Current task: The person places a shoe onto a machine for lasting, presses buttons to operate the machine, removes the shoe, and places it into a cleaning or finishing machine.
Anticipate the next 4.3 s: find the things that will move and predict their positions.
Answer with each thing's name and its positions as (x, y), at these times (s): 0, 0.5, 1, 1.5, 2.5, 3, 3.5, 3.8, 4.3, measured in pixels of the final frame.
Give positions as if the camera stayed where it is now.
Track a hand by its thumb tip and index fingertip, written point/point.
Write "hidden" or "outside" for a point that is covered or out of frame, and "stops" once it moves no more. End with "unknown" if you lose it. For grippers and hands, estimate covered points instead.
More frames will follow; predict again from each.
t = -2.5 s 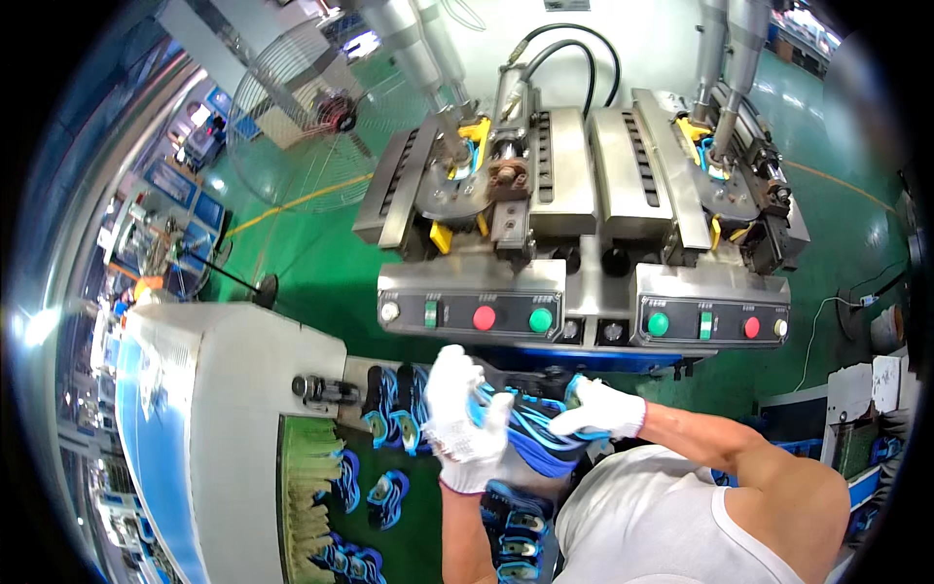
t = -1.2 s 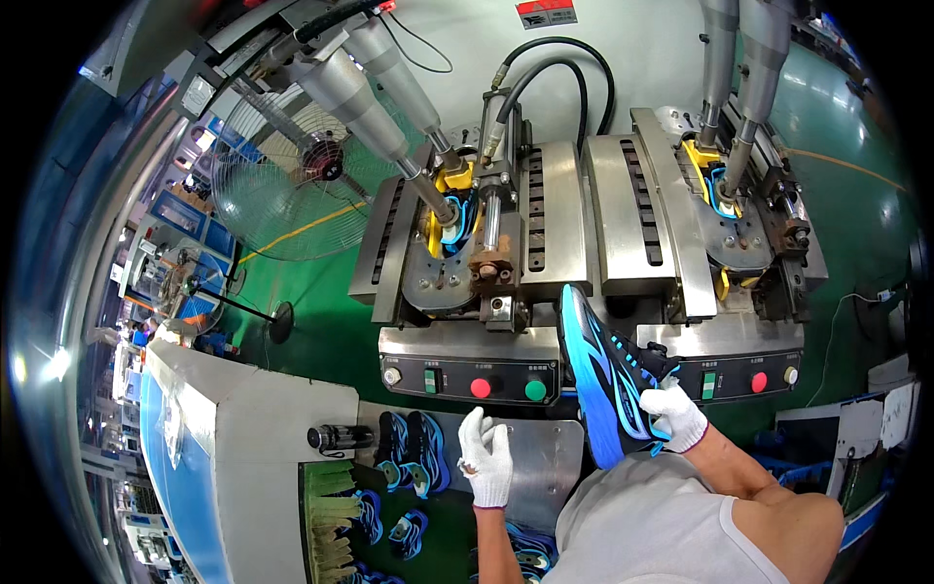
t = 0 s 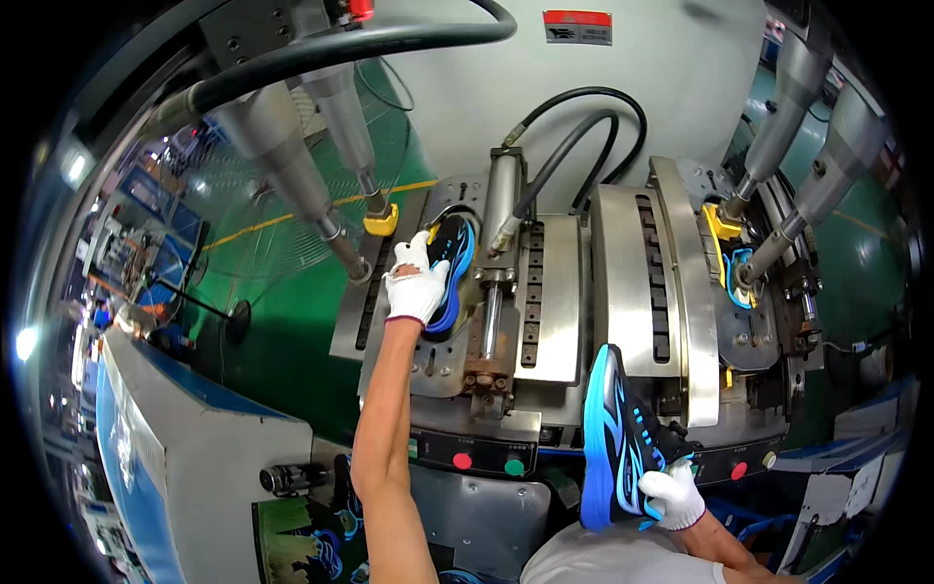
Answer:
black and blue sneaker: (625, 438) (445, 288) (486, 247) (430, 279) stops
black and blue sneaker: (445, 270) (441, 511) (476, 546) (492, 555) (492, 555) (492, 555) hidden hidden hidden
black and blue sneaker: (738, 274) (738, 274) (738, 274) (738, 274) (738, 274) (738, 274) (708, 291) (715, 301) (577, 536)
black and blue sneaker: hidden hidden outside outside outside (657, 529) (750, 503) (765, 462) (699, 282)
left hand: (444, 268)/(423, 241) (443, 531)/(413, 521) (492, 558)/(462, 564) outside outside (632, 532)/(642, 511) (697, 300)/(669, 271) (688, 298)/(680, 298) (531, 563)/(517, 542)
right hand: (639, 481)/(633, 430) (439, 277)/(448, 264) (458, 263)/(463, 261) (534, 446)/(506, 422) outside/(450, 580) (665, 554)/(668, 517) (742, 533)/(744, 511) (756, 492)/(759, 474) (687, 280)/(691, 279)

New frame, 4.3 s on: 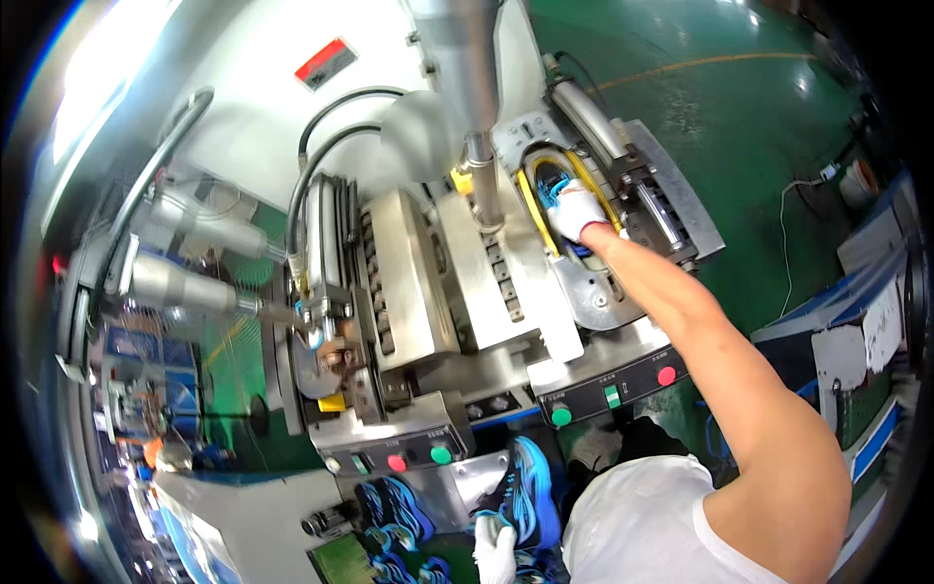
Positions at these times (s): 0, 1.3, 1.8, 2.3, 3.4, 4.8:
black and blue sneaker: hidden (486, 520) (705, 463) (880, 368) hidden hidden
black and blue sneaker: (525, 493) (495, 505) (745, 501) hidden hidden hidden
black and blue sneaker: (562, 201) (566, 182) stops
black and blue sneaker: (433, 571) (433, 571) hidden hidden (449, 574) (491, 446)
left hand: (509, 527)/(493, 511) (496, 533)/(474, 530) (691, 509)/(692, 476) (872, 408)/(885, 368) (436, 571)/(436, 576) (452, 488)/(427, 482)
right hand: (556, 204)/(565, 200) (516, 505)/(530, 490) (729, 514)/(733, 501) (866, 474)/(872, 487) (606, 487)/(601, 459) (531, 460)/(513, 429)

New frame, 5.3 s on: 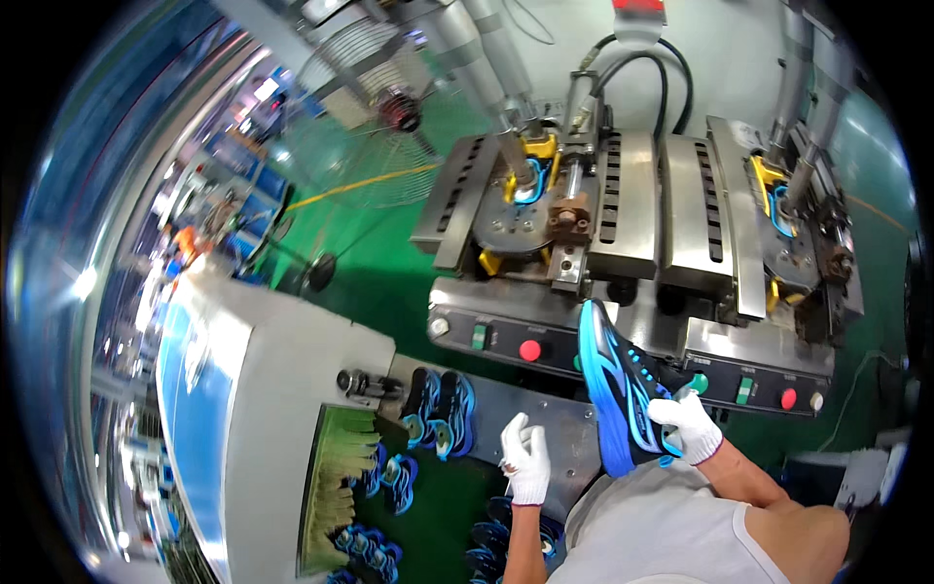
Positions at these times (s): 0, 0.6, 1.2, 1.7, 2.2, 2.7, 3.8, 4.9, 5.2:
black and blue sneaker: (528, 175) (528, 175) (541, 211) (496, 322) (536, 497) (523, 495) stops
black and blue sneaker: (781, 209) (781, 209) (781, 209) (781, 209) (781, 209) hidden hidden (750, 232) (765, 238)
black and blue sneaker: (623, 388) (662, 341) (687, 330) (543, 225) (544, 218) (524, 201) stops
black and blue sneaker: (382, 561) (382, 561) (382, 561) (382, 561) (382, 561) (382, 561) (406, 545) (817, 418) (833, 368)
left hand: (538, 431)/(522, 417) (526, 301)/(518, 271) (542, 202)/(532, 178) (490, 349)/(465, 325) (550, 503)/(527, 511) (538, 498)/(504, 506) (426, 538)/(422, 536) (745, 246)/(723, 214) (740, 235)/(734, 231)
right hand: (650, 410)/(639, 386) (675, 379)/(663, 337) (695, 378)/(689, 347) (555, 230)/(559, 220) (538, 207)/(545, 206) (528, 272)/(522, 236) (506, 532)/(497, 495) (782, 462)/(785, 448) (806, 406)/(806, 396)

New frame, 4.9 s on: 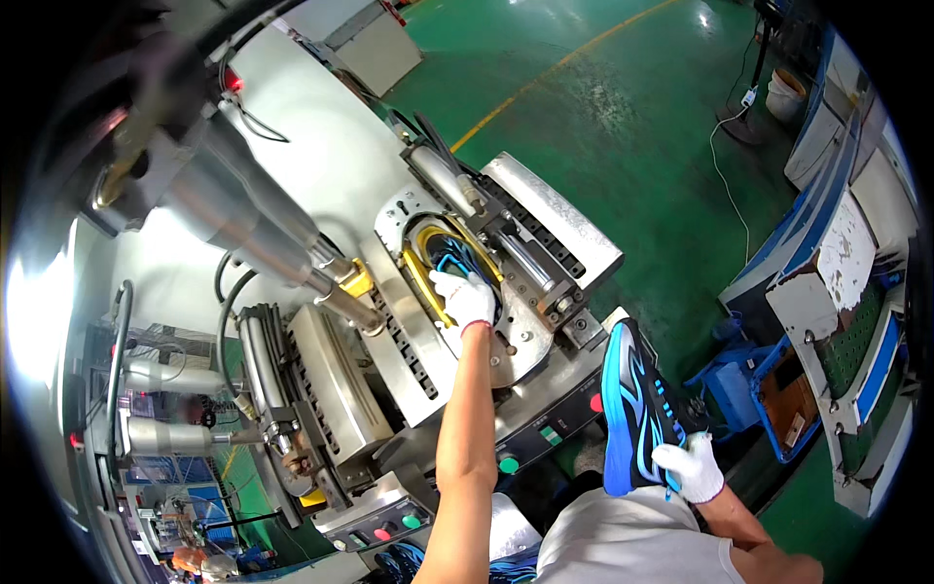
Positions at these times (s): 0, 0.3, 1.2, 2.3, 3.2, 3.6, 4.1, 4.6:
black and blue sneaker: (507, 578) (507, 578) (507, 578) (516, 528) (888, 298) (873, 323) hidden hidden
black and blue sneaker: (458, 266) (455, 283) (496, 550) (533, 540) (896, 386) (897, 403) hidden hidden
black and blue sneaker: (642, 409) (603, 372) (429, 308) (439, 251) stops
left hand: (469, 276)/(427, 275) (435, 305)/(432, 300) (524, 539)/(506, 557) (541, 539)/(517, 538) (877, 310)/(877, 273) (680, 436)/(669, 418) outside outside
right hand: (650, 454)/(648, 431) (620, 405)/(620, 383) (453, 326)/(442, 280) (555, 539)/(577, 521) (895, 371)/(903, 378) (789, 385)/(803, 357) (639, 450)/(635, 421) (513, 571)/(491, 550)

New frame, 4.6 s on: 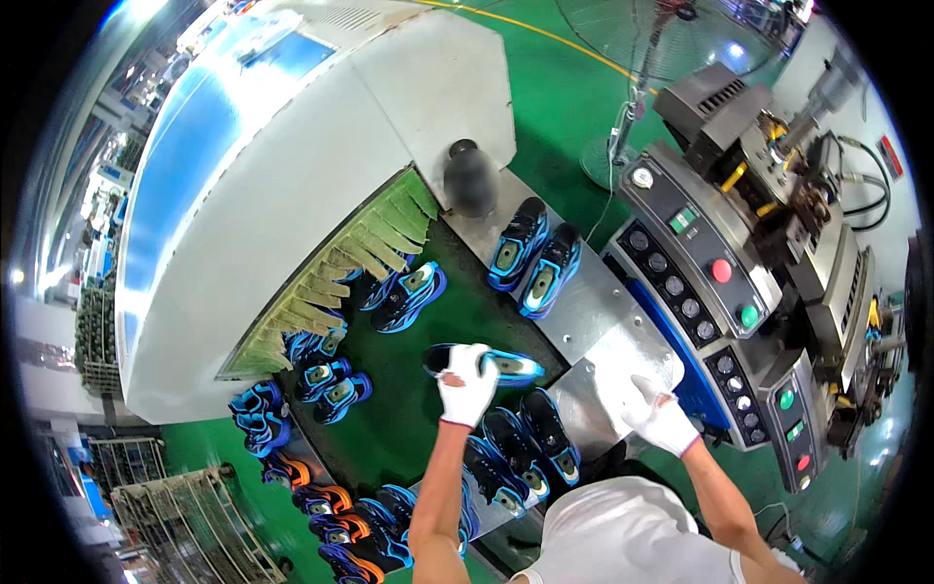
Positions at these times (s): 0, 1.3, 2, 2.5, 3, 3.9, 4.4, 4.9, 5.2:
black and blue sneaker: (797, 161) (797, 161) (797, 161) (767, 172) (780, 165) (570, 392) (581, 391) stops
black and blue sneaker: (485, 365) (809, 365) (830, 352) (832, 357) (842, 327) (741, 174) (772, 153) stops
black and blue sneaker: (340, 397) (340, 397) (340, 397) (340, 397) (340, 397) (340, 397) (340, 397) (352, 421) (497, 412)
left hand: (490, 361)/(486, 352) (706, 340)/(705, 314) (732, 273)/(736, 242) (747, 181)/(755, 157) (764, 165)/(765, 132) (588, 412)/(565, 401) (446, 416)/(414, 415) (353, 416)/(350, 414) (518, 408)/(514, 399)
right hand: (626, 419)/(638, 382) (798, 381)/(791, 357) (812, 371)/(804, 355) (809, 398)/(805, 369) (822, 360)/(820, 335) (720, 169)/(722, 168) (702, 331)/(714, 283) (659, 385)/(670, 347) (560, 430)/(568, 394)

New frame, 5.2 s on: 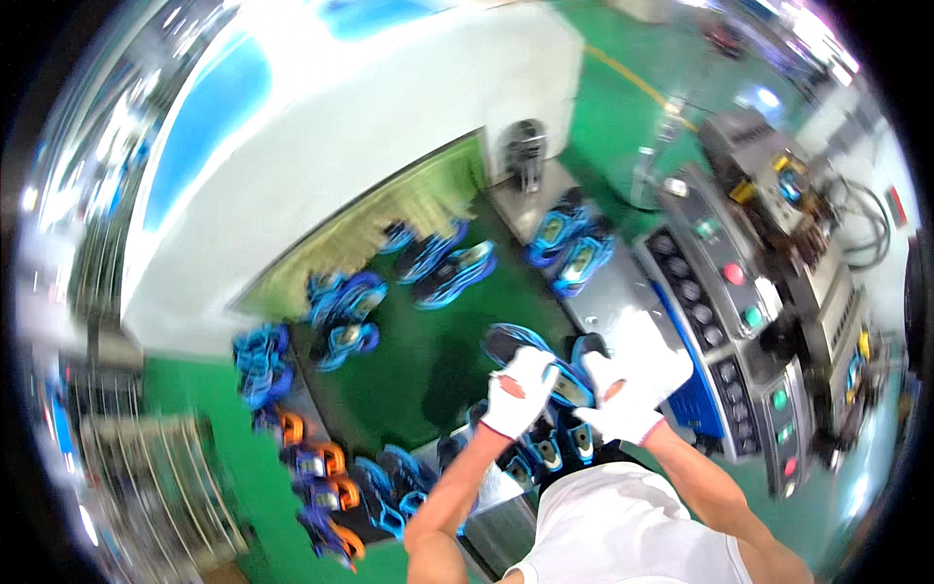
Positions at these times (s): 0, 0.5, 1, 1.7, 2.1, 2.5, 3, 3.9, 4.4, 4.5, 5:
black and blue sneaker: (593, 365) (593, 365) (593, 365) (593, 365) (593, 365) (593, 365) (600, 365) outside outside outside hidden
black and blue sneaker: (862, 366) (862, 366) (833, 359) (781, 403) (622, 383) (642, 372) (634, 361) outside outside outside hidden
black and blue sneaker: (540, 365) (774, 451) (794, 500) (848, 366) (835, 355) (854, 364) stops
left hand: (550, 373)/(548, 363) (817, 402)/(835, 378) (827, 360)/(830, 330) (758, 387)/(761, 365) (606, 390)/(579, 370) (627, 405)/(608, 381) (619, 394)/(598, 367) outside/(744, 567) outside outside (529, 294)/(512, 290)
right hand: (585, 401)/(596, 367) (762, 465)/(753, 457) (772, 512)/(773, 504) (838, 355)/(837, 357) (834, 340)/(835, 349) (753, 394)/(776, 365) (621, 392)/(632, 382) outside outside outside (682, 511)/(696, 505)

